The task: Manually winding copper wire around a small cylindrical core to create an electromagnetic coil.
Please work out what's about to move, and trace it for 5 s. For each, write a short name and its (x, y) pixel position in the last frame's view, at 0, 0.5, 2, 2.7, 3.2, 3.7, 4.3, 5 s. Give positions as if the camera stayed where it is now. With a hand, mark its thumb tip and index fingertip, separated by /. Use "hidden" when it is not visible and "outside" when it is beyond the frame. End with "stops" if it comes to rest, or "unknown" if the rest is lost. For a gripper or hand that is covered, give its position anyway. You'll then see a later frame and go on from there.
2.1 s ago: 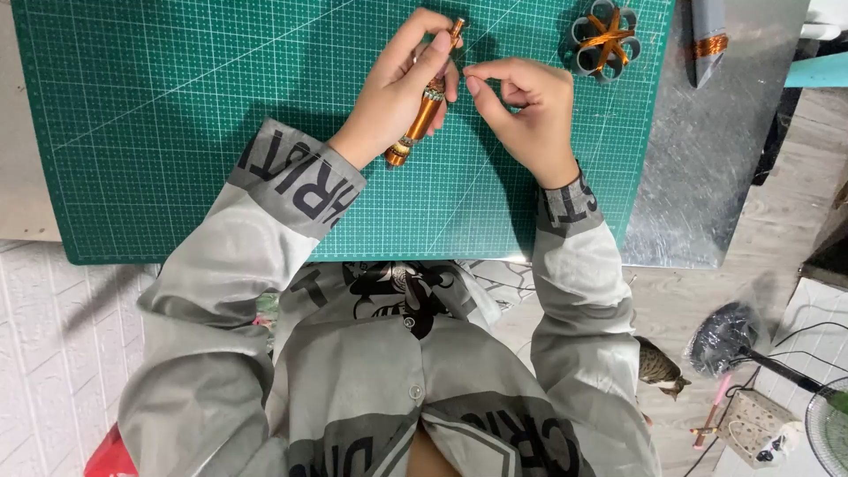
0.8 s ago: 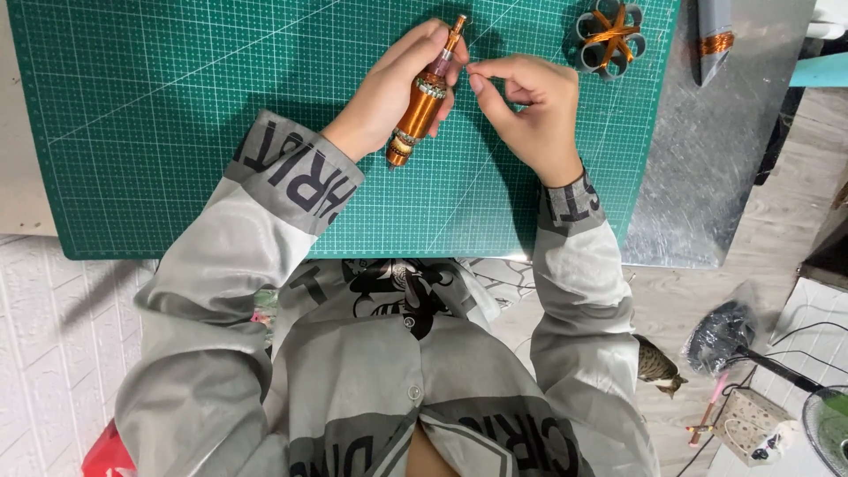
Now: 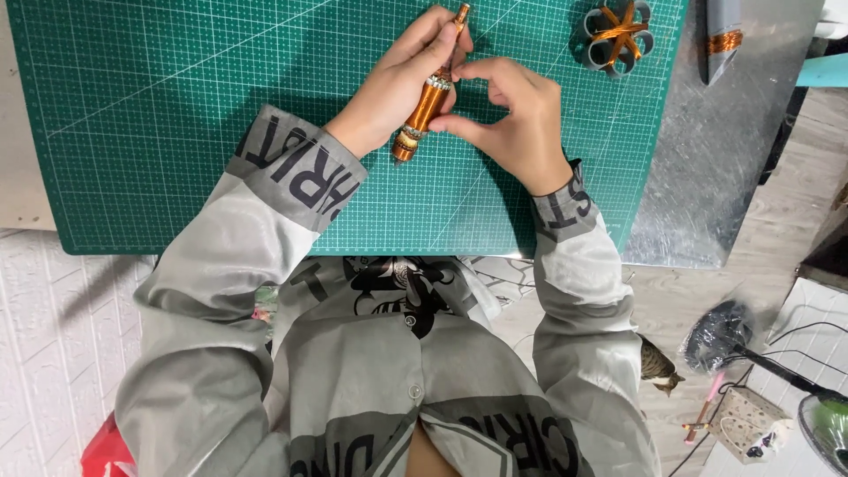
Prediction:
copper-wire-wound cylindrical core: (431, 91) (431, 92) (426, 91) (425, 90) (439, 99) (434, 87) (436, 76) (602, 152)
left hand: (454, 30)/(466, 55) (454, 33)/(473, 58) (449, 30)/(469, 62) (446, 25)/(468, 60) (468, 96)/(482, 79) (471, 79)/(471, 82) (479, 68)/(468, 71) (659, 112)/(645, 116)
right hand: (430, 127)/(458, 77) (431, 125)/(466, 83) (419, 122)/(460, 89) (474, 86)/(483, 94) (491, 102)/(499, 108) (494, 110)/(502, 119) (487, 107)/(488, 117) (679, 163)/(644, 174)

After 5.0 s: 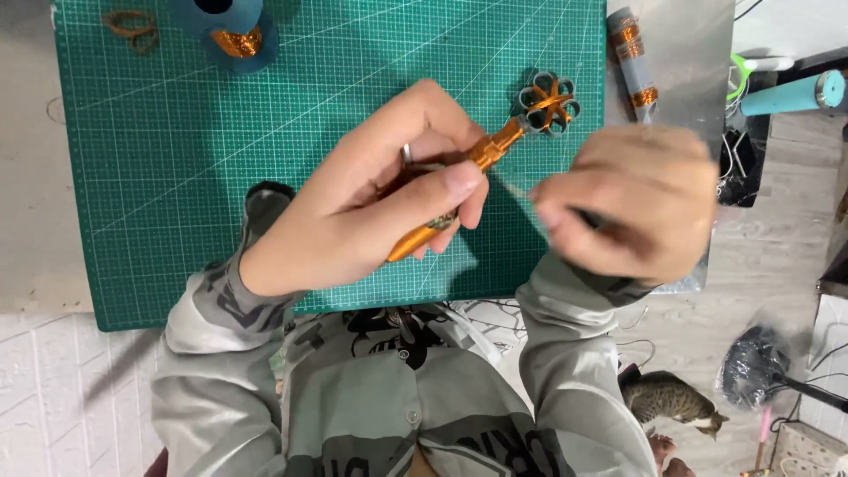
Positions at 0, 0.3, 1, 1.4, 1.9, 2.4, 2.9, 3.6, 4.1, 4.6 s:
copper-wire-wound cylindrical core: (447, 203) (437, 204) (470, 277) (465, 273) (465, 286) (462, 258) (463, 265) (460, 262) (465, 271) (463, 290)
left hand: (467, 176)/(473, 177) (481, 198)/(480, 203) (506, 263)/(499, 267) (500, 246)/(501, 253) (499, 266)/(502, 271) (492, 232)/(504, 236) (488, 237)/(509, 241) (484, 225)/(492, 240) (505, 292)/(515, 274) (503, 317)/(510, 293)
right hand: (551, 200)/(534, 211) (576, 249)/(551, 173) (520, 271)/(507, 241) (519, 252)/(502, 222) (533, 303)/(546, 179) (527, 224)/(542, 181) (526, 229)/(531, 198) (523, 222)/(508, 194) (536, 282)/(519, 254) (522, 304)/(521, 279)

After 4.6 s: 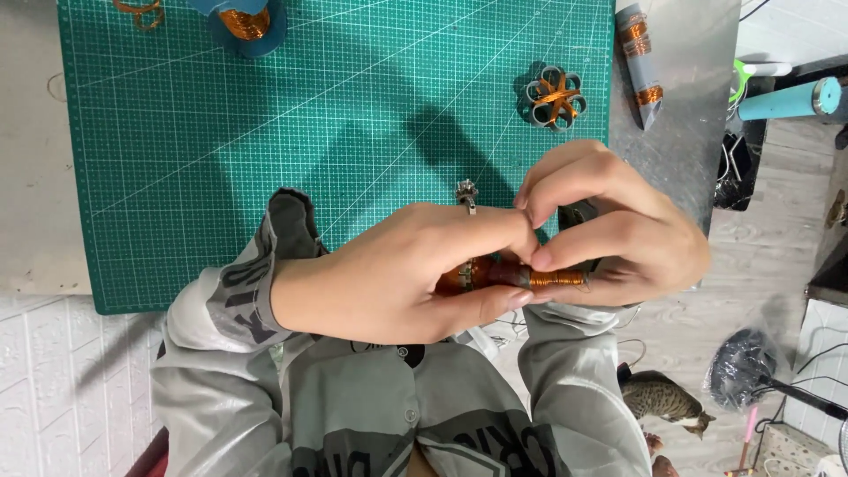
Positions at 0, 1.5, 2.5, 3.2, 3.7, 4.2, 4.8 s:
copper-wire-wound cylindrical core: (480, 273) (474, 243) (482, 251) (477, 232) (472, 221) stops
left hand: (521, 300)/(529, 276) (522, 269)/(520, 249) (520, 279)/(526, 260) (540, 250)/(548, 252) (535, 228)/(548, 218) (534, 238)/(550, 230) (533, 243)/(544, 239)
right hand: (538, 290)/(539, 263) (541, 258)/(525, 226) (546, 274)/(538, 244) (552, 270)/(567, 213) (574, 228)/(587, 190) (588, 218)/(586, 202) (599, 216)/(591, 204)

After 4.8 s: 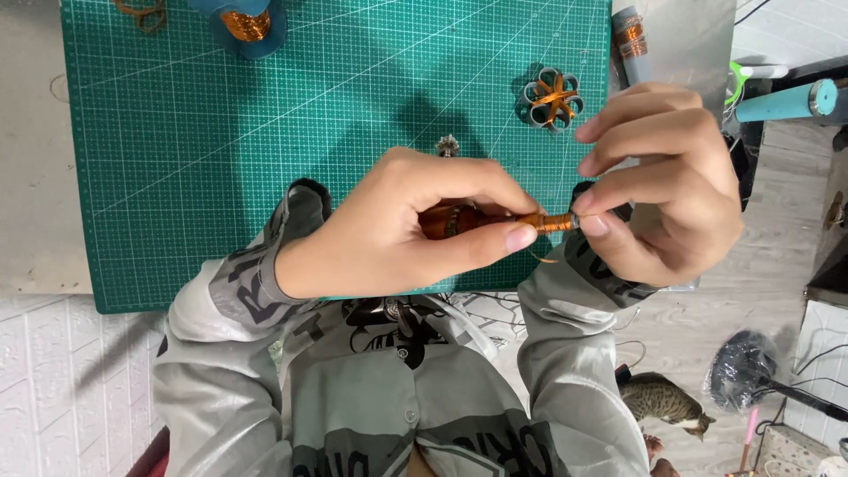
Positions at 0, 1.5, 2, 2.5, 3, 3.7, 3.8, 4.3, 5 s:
copper-wire-wound cylindrical core: (466, 220) (456, 193) (450, 197) (456, 229) (450, 243) (432, 204) (435, 208) (442, 199) (456, 212)
left hand: (528, 237)/(540, 233) (501, 176)/(493, 169) (502, 194)/(512, 178) (513, 243)/(522, 239) (508, 253)/(509, 242) (504, 185)/(480, 182) (509, 191)/(494, 176) (522, 190)/(506, 161) (518, 206)/(524, 181)
right hand: (594, 212)/(586, 200) (564, 195)/(561, 172) (572, 182)/(569, 184) (577, 220)/(564, 211) (568, 207)/(546, 209) (593, 169)/(563, 177) (577, 186)/(565, 180) (569, 195)/(569, 175) (591, 194)/(581, 191)

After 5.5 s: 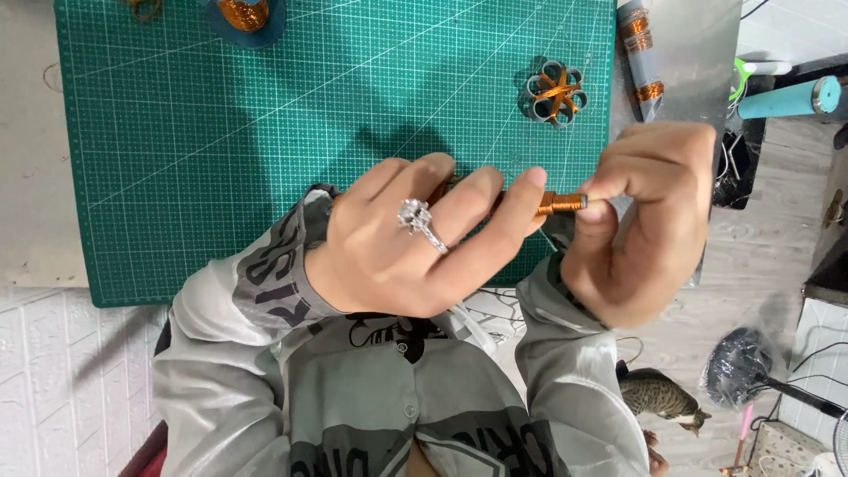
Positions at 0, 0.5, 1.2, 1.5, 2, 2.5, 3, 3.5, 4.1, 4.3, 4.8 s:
copper-wire-wound cylindrical core: (464, 205) (458, 208) (456, 217) (454, 219) (457, 222) (456, 227) stops
left hand: (531, 223)/(543, 189) (534, 206)/(526, 176) (536, 227)/(532, 203) (537, 232)/(535, 205) (537, 233)/(533, 205) (535, 225)/(525, 212) (539, 232)/(525, 218) (541, 244)/(533, 214) (543, 259)/(537, 219) (535, 249)/(535, 219) (542, 244)/(535, 214)
right hand: (601, 197)/(596, 180) (572, 223)/(578, 181) (570, 214)/(562, 206) (575, 214)/(561, 213) (541, 259)/(581, 206) (556, 247)/(559, 221) (574, 239)/(570, 223) (582, 243)/(582, 229) (571, 250)/(561, 233) (550, 287)/(584, 211) (566, 246)/(565, 229)

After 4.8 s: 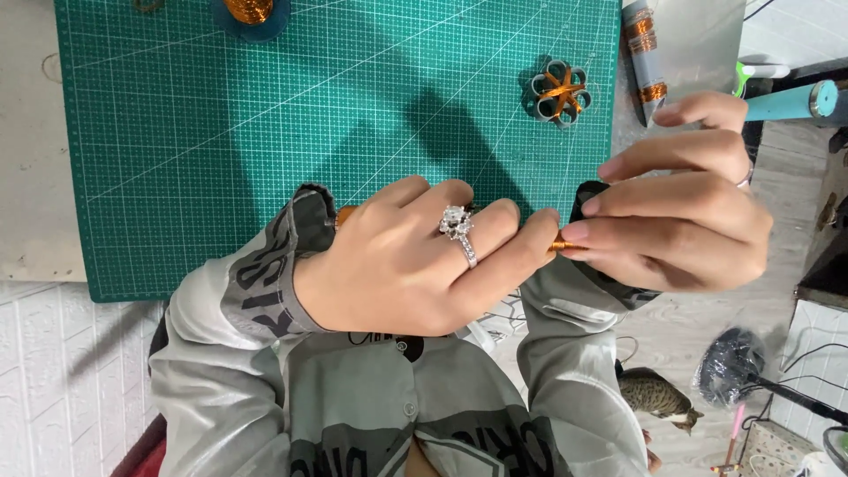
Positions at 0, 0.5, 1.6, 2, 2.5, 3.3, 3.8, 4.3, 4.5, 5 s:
copper-wire-wound cylindrical core: (464, 231) (465, 232) (470, 262) (474, 271) (473, 217) (468, 203) (463, 203) (453, 196) (451, 201) (449, 220)
left hand: (550, 246)/(543, 216) (543, 248)/(546, 224) (546, 283)/(546, 250) (538, 291)/(546, 262) (538, 232)/(535, 212) (521, 208)/(546, 191) (531, 219)/(523, 187) (517, 195)/(486, 195) (515, 190)/(488, 200) (502, 197)/(469, 233)
right hand: (573, 248)/(572, 231) (581, 267)/(571, 236) (575, 264)/(561, 257) (545, 276)/(556, 268) (585, 223)/(559, 183) (557, 246)/(548, 239) (566, 236)/(568, 218) (519, 223)/(527, 221) (535, 219)/(533, 216) (549, 224)/(530, 216)

